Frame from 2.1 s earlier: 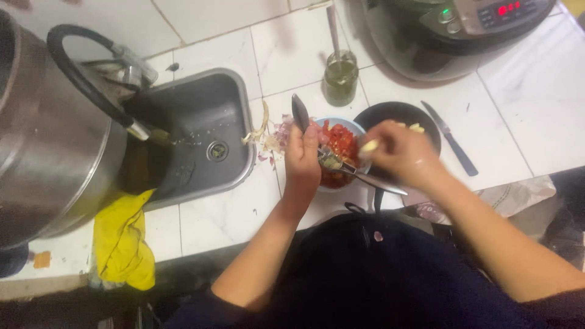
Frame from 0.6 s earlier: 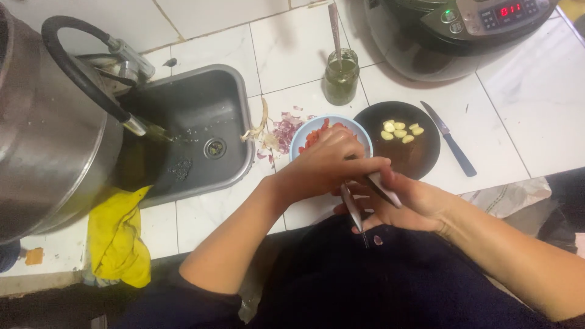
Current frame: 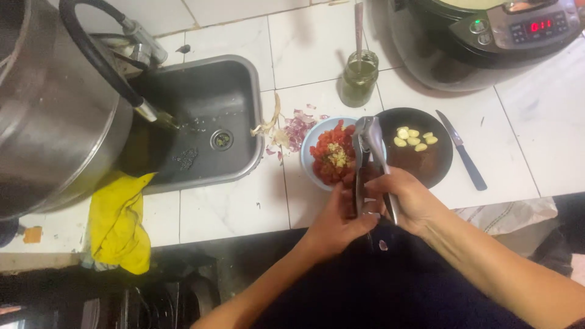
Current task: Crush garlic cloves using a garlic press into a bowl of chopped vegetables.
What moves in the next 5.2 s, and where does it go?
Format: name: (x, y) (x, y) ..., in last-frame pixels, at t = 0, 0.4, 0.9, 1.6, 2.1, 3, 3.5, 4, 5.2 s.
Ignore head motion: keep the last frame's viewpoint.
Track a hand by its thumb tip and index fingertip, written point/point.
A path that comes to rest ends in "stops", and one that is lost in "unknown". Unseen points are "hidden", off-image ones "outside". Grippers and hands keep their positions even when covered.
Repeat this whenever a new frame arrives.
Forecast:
metal garlic press: (370, 163) (370, 163) (367, 157) (372, 163) (367, 148) (357, 155) (362, 156) (362, 169) (348, 167)
peeled garlic clove: (420, 147) (420, 147) (420, 147) (420, 147) (420, 147) (420, 147) (420, 147) (420, 147) (354, 156)
left hand: (363, 209)/(358, 183) (399, 220)/(362, 184) (412, 211)/(358, 185) (395, 221)/(378, 202) (414, 193)/(383, 169) (401, 183)/(374, 181) (370, 192)/(369, 179) (365, 170)/(365, 150) (321, 121)/(337, 115)
right hand: (372, 186)/(369, 179) (364, 186)/(364, 182) (353, 170)/(354, 170) (362, 197)/(362, 181) (350, 175)/(361, 179) (358, 182)/(362, 190) (371, 160)/(376, 183) (365, 169)/(359, 181) (360, 162)/(364, 154)

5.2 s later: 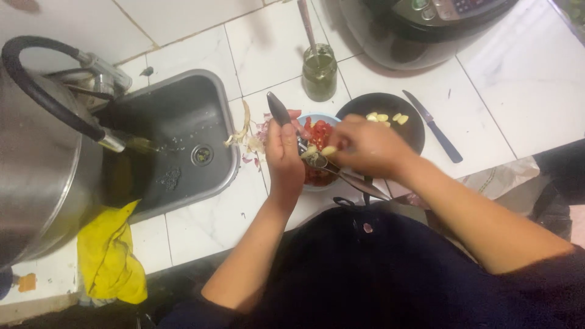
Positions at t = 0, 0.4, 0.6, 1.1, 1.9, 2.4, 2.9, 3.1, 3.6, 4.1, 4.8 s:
metal garlic press: (322, 164) (320, 163) (317, 161) (315, 161) (321, 164) (322, 166) (316, 166) (310, 162) (328, 162) (355, 182) (348, 152)
peeled garlic clove: (329, 151) (313, 159) (309, 159) (306, 157) hidden hidden hidden hidden hidden hidden hidden
left hand: (284, 123)/(302, 113) (280, 122)/(300, 113) (280, 122)/(297, 112) (278, 125)/(292, 112) (293, 123)/(308, 116) (289, 123)/(304, 115) (285, 125)/(302, 116) (286, 127)/(300, 116) (314, 132)/(312, 108) (355, 166)/(379, 157) (354, 201)/(353, 194)
right hand: (338, 154)/(340, 146) (363, 120)/(362, 117) (402, 123)/(402, 113) (405, 121)/(406, 121) (330, 154)/(331, 144) (399, 125)/(405, 121) (324, 160)/(328, 153) (320, 163)/(319, 161) (358, 139)/(341, 165) (377, 159)/(342, 166) (365, 160)/(352, 162)

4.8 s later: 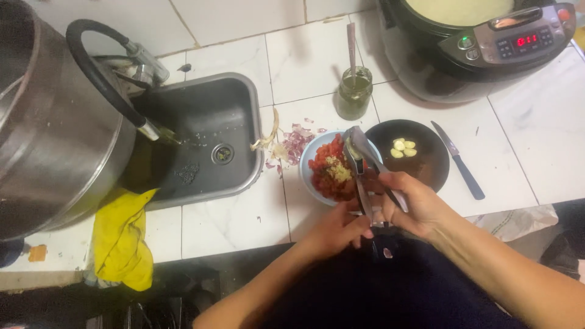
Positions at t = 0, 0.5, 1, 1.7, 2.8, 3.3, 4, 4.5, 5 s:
metal garlic press: (367, 170) (367, 171) (372, 172) (370, 171) (356, 178) (355, 175) (376, 160) (369, 165) (362, 163)
left hand: (366, 218)/(365, 212) (369, 212)/(372, 227) (381, 228)/(373, 222) (386, 237)/(375, 207) (393, 244)/(354, 209) (393, 240)/(357, 201) (397, 229)/(367, 186) (407, 213)/(376, 185) (397, 212)/(372, 184)
right hand: (385, 180)/(371, 180) (369, 199)/(366, 194) (368, 200)/(359, 188) (368, 191)/(357, 189) (339, 192)/(347, 196) (340, 184)/(344, 192) (366, 200)/(369, 192) (354, 193)/(364, 202) (364, 200)/(364, 203)

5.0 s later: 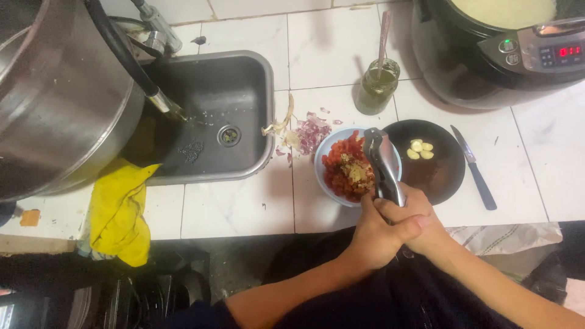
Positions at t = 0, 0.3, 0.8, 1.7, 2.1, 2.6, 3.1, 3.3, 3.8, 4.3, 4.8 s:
metal garlic press: (384, 168) (387, 173) (380, 192) (352, 189) (354, 178) (360, 177) (356, 175) (355, 178) (351, 178) (394, 189) (393, 173)
left hand: (420, 223)/(393, 190) (420, 225)/(410, 202) (395, 205)/(402, 208) (415, 262)/(399, 220) (403, 222)/(400, 204) (419, 205)/(413, 197) (416, 201)/(409, 196) (410, 204)/(403, 200) (406, 204)/(398, 200) (423, 213)/(401, 187) (427, 149)/(419, 149)
right hand: (381, 206)/(379, 209) (387, 212)/(383, 211) (394, 250)/(396, 195) (371, 255)/(381, 231) (382, 234)/(396, 227) (403, 223)/(419, 207) (404, 216)/(424, 212) (407, 216)/(421, 210) (405, 208)/(423, 211) (429, 182)/(403, 201) (427, 184)/(416, 192)

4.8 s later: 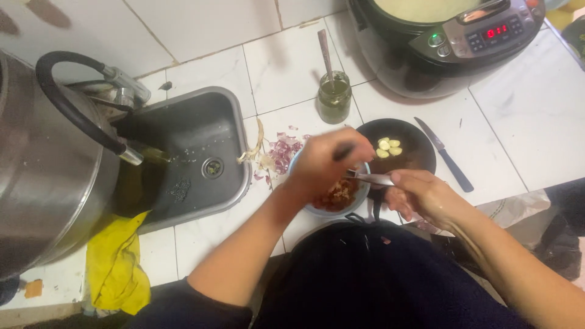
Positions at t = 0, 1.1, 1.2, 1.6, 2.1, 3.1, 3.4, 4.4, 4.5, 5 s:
metal garlic press: (355, 175) (323, 170) (326, 165) (317, 163) (314, 162) (319, 163) (320, 160) (313, 160) (312, 162) (334, 162)
peeled garlic clove: (395, 151) hidden hidden hidden (392, 151) (314, 169) (312, 166) hidden hidden hidden
peeled garlic clove: (382, 154) (382, 154) (382, 154) (382, 154) (382, 154) (382, 154) (382, 154) (326, 160) (325, 164) (324, 165)
left hand: (370, 150)/(366, 151) (302, 110)/(310, 137) (299, 110)/(306, 137) (292, 114)/(297, 135) (276, 117)/(288, 139) (288, 118)/(297, 141) (287, 116)/(297, 140) (302, 118)/(306, 142) (303, 118)/(307, 142) (319, 118)/(322, 138)
right hand: (394, 176)/(385, 185) (339, 183)/(337, 177) (344, 187)/(335, 176) (388, 150)/(396, 149) (396, 158)/(400, 146) (375, 137)/(372, 134) (394, 149)/(396, 141) (333, 168)/(333, 158) (332, 171)/(331, 161) (394, 109)/(372, 115)

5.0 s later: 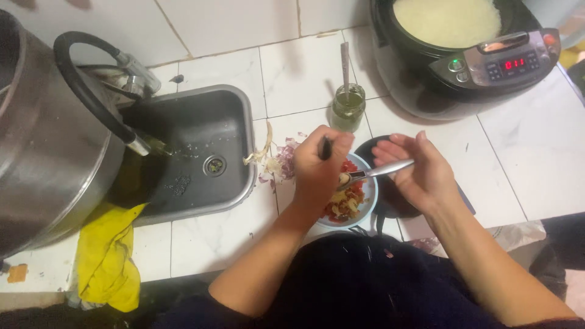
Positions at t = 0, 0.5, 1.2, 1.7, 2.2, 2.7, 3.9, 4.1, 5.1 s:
metal garlic press: (353, 176) (377, 160) (373, 158) (374, 156) (376, 156) (373, 153) (373, 144) (370, 140) (362, 177)
left hand: (349, 132)/(347, 151) (393, 159)/(389, 150) (395, 188)/(376, 136) (392, 180)/(375, 146) (384, 168)/(374, 151) (392, 185)/(361, 137) (419, 164)/(356, 117) (417, 159)/(357, 116) (376, 123)/(348, 112)
right hand: (419, 130)/(393, 134) (435, 124)/(401, 113) (379, 181)/(380, 110) (353, 168)/(371, 135) (358, 164)/(373, 141) (356, 158)/(363, 136) (362, 140)/(358, 128) (359, 134)/(355, 125) (348, 115)/(346, 116)

